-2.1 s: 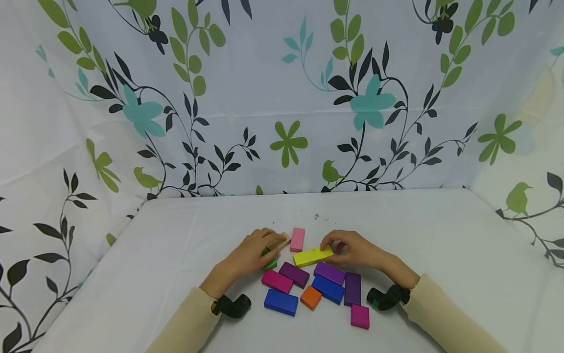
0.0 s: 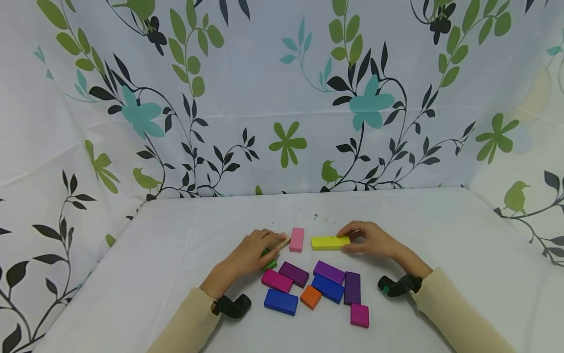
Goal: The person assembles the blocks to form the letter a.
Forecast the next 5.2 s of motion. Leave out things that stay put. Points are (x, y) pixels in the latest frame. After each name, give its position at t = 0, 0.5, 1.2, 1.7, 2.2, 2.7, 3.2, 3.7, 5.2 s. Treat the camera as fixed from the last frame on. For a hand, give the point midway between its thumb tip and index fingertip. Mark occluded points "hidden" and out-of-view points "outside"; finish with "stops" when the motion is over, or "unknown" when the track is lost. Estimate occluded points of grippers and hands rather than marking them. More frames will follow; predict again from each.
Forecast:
long yellow block: (330, 243) (336, 238) (341, 233) (340, 235) (339, 236) (338, 237) (338, 237) (344, 237) (347, 237)
right hand: (335, 242) (340, 238) (345, 237) (345, 236) (340, 235) (332, 240) (327, 238) (332, 234) (341, 231)

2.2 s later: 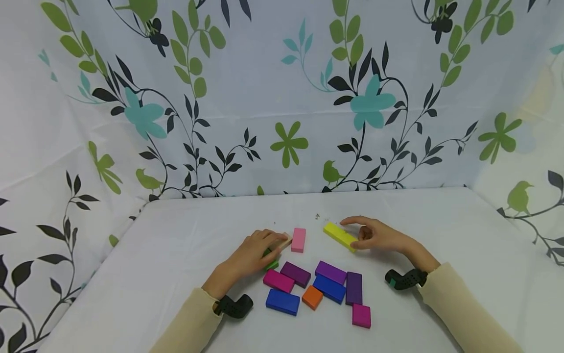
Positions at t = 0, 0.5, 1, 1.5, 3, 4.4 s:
right hand: (342, 235) (334, 240) (329, 238) (333, 235) (343, 231) (348, 293)

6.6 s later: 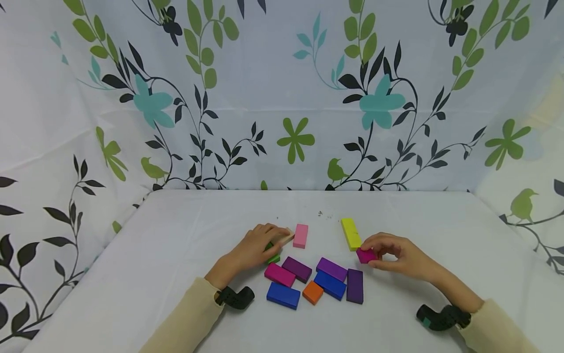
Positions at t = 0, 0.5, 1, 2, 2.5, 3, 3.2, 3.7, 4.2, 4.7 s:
right hand: (361, 257) (357, 256) (356, 259) (355, 257) (354, 256) (351, 276) (353, 283) (354, 287) (355, 290) (356, 277)

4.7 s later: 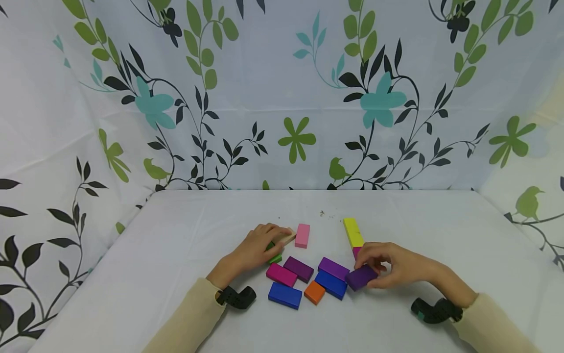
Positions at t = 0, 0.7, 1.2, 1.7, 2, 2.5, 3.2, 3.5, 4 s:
dark purple block: (361, 277) (351, 251) (346, 233) (340, 223) (337, 219) (332, 217) stops
right hand: (357, 276) (347, 252) (342, 234) (337, 224) (334, 220) (330, 217) stops

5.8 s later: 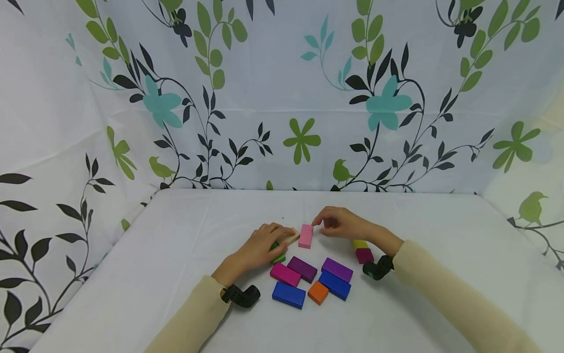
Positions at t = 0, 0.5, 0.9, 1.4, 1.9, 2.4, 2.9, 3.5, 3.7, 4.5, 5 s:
light pink block: (306, 235) (306, 237) (305, 238) (309, 235) (312, 232) (311, 230) (312, 229) stops
right hand: (312, 229) (305, 234) (303, 235) (307, 232) (310, 229) (310, 228) (311, 227) (318, 224) (323, 226) (343, 231) (348, 234)

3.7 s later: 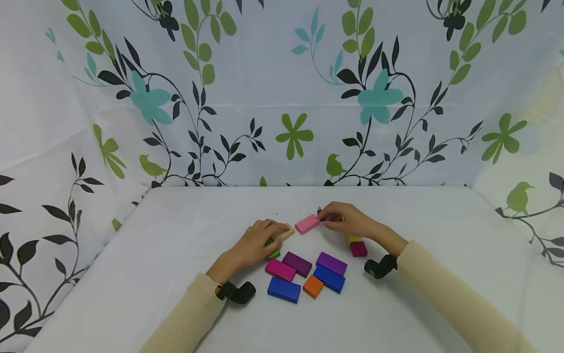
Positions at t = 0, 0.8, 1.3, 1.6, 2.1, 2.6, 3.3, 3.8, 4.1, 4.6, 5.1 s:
bright violet block: (331, 263) (331, 263) (331, 263) (331, 263) (331, 263) (331, 263) (332, 264) (332, 260) (335, 256) (337, 253) (339, 252)
left hand: (280, 235) (280, 234) (281, 234) (282, 235) (288, 232) (316, 240) (321, 259) (323, 257) (325, 253) stops
right hand: (317, 222) (337, 226) (342, 228) stops

